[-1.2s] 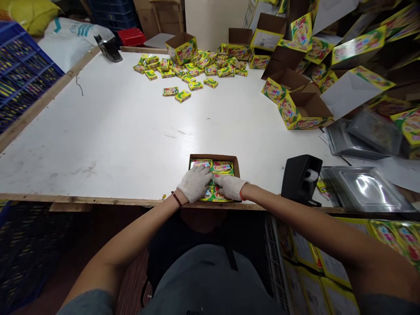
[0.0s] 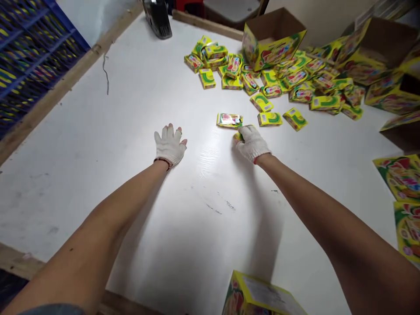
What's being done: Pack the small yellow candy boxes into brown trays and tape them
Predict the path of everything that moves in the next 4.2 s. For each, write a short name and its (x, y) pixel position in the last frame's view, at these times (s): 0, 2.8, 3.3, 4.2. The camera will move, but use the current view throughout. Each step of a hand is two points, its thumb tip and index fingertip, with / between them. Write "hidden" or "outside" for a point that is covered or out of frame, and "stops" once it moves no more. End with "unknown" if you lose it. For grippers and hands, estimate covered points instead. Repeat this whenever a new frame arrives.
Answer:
empty brown tray with yellow sides: (272, 39) (294, 32) (274, 60) (207, 96)
left hand: (183, 142)/(179, 130) (174, 120)/(167, 113) (173, 119)/(166, 112) (168, 123)/(167, 121)
right hand: (237, 142)/(236, 133) (287, 72)/(282, 70) (292, 93)/(284, 103) (229, 82)/(225, 93)

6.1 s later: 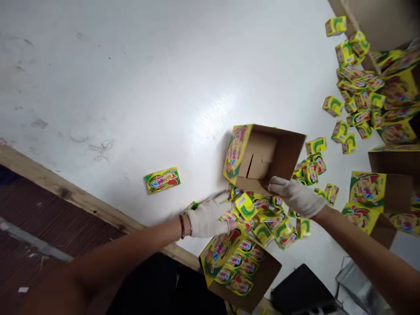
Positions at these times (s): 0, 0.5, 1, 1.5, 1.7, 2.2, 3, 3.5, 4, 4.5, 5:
brown tray packed with candy boxes: (240, 267) (240, 267) (240, 267) (240, 267) (240, 267) (255, 278) (268, 311) (263, 301) outside stops
small yellow candy box: (162, 180) (171, 187) outside outside hidden hidden hidden hidden hidden hidden hidden
small yellow candy box: hidden (203, 221) (203, 221) (203, 221) (203, 221) (203, 221) (203, 221) (208, 226) (215, 236) (257, 295) (255, 299)
small yellow candy box: hidden (225, 216) (225, 216) (225, 216) (225, 216) (225, 216) (281, 264) hidden hidden hidden hidden
left hand: (236, 221)/(234, 209) (172, 203)/(166, 188) outside outside outside/(297, 313) (265, 289)/(275, 266) (278, 300)/(286, 291) (211, 245)/(226, 230) (228, 280)/(226, 252) outside outside

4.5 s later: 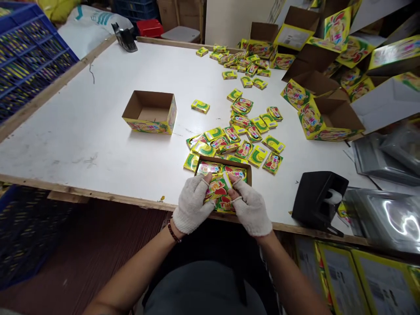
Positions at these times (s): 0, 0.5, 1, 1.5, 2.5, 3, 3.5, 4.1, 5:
small yellow candy box: (220, 189) (220, 194) (215, 232) (214, 251) (213, 241) (212, 245) (208, 264) (196, 273) (213, 254)
left hand: (213, 195)/(213, 173) (217, 202)/(215, 175) (202, 216)/(227, 216) (211, 237)/(231, 242) (210, 221)/(230, 223) (212, 223)/(230, 230) (211, 235)/(223, 255) (206, 246)/(204, 250) (213, 268)/(213, 241)
right hand: (228, 190)/(225, 176) (232, 186)/(226, 181) (223, 208)/(219, 209) (221, 222)/(215, 224) (223, 223)/(213, 219) (219, 224)/(214, 223) (219, 241)/(216, 241) (210, 282)/(200, 264) (214, 250)/(216, 242)

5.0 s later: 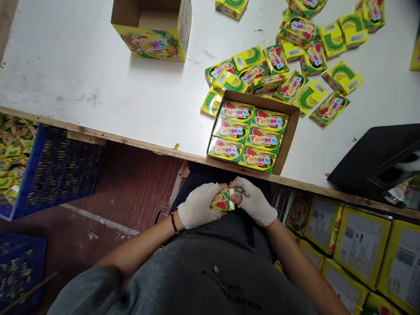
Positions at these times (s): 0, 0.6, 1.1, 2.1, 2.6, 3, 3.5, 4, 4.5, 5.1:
small yellow candy box: (223, 200) (224, 197) (224, 191) (224, 197) (222, 195) (223, 194) (225, 203) (226, 198) (235, 197) (224, 198)
left hand: (223, 211)/(225, 189) (221, 206)/(222, 188) (221, 199)/(222, 183) (222, 205)/(227, 187) (222, 202)/(223, 185) (224, 198)/(220, 173) (218, 195)/(223, 184) (229, 208)/(228, 176) (231, 210)/(239, 173) (220, 198)/(225, 180)
right hand: (227, 198)/(229, 191) (233, 195)/(234, 193) (229, 195)/(227, 196) (230, 192)/(224, 191) (229, 190)/(226, 199) (231, 194)/(223, 179) (240, 193)/(231, 191) (249, 197)/(236, 198) (253, 204)/(246, 206) (236, 197)/(229, 196)

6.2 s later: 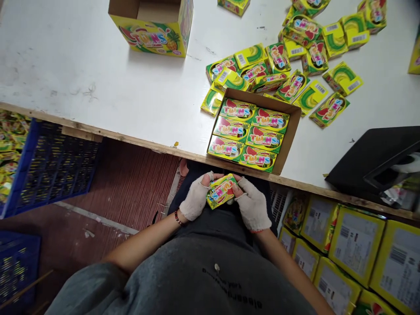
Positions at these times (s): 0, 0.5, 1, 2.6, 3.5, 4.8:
small yellow candy box: (222, 191) (225, 191) (228, 203) (248, 141) (222, 150) (220, 149)
small yellow candy box: (212, 101) (212, 101) (212, 101) (212, 101) (209, 101) (224, 126)
left hand: (209, 175)/(224, 179) (221, 178)/(237, 194) (227, 204)/(242, 206) (201, 168)/(197, 128) (209, 113)/(212, 102) (226, 86)/(226, 73)
right hand: (231, 187)/(227, 178) (239, 184)/(234, 174) (236, 188)/(225, 182) (267, 145)/(272, 143) (235, 145)/(239, 152) (232, 124)/(230, 123)

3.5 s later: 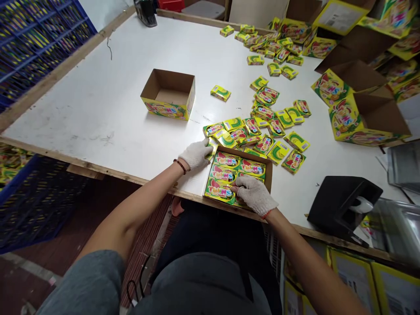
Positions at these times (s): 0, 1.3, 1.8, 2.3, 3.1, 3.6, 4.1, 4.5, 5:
small yellow candy box: (210, 152) (222, 172) (224, 173) (224, 173) (224, 173) (224, 173) (224, 173) hidden hidden
small yellow candy box: (225, 139) (227, 137) (223, 114) (231, 149) (229, 154) stops
small yellow candy box: (278, 152) (278, 152) (278, 152) (278, 152) (279, 159) (280, 163) (255, 169) (227, 177) (226, 170)
small yellow candy box: (294, 161) (294, 161) (294, 161) (294, 161) (294, 161) (294, 161) (294, 161) (294, 161) (306, 169)
left hand: (210, 160)/(212, 153) (222, 143)/(222, 134) (227, 124)/(229, 122) (218, 150)/(226, 142) (234, 172)/(235, 165) (239, 189)/(245, 175) (217, 187)/(227, 174) (215, 187)/(224, 171) (221, 198)/(232, 190)
right hand: (232, 188)/(235, 194) (229, 171)/(227, 170) (241, 159)/(241, 155) (238, 157)/(237, 152) (270, 156)/(264, 140) (284, 170)/(276, 161) unknown

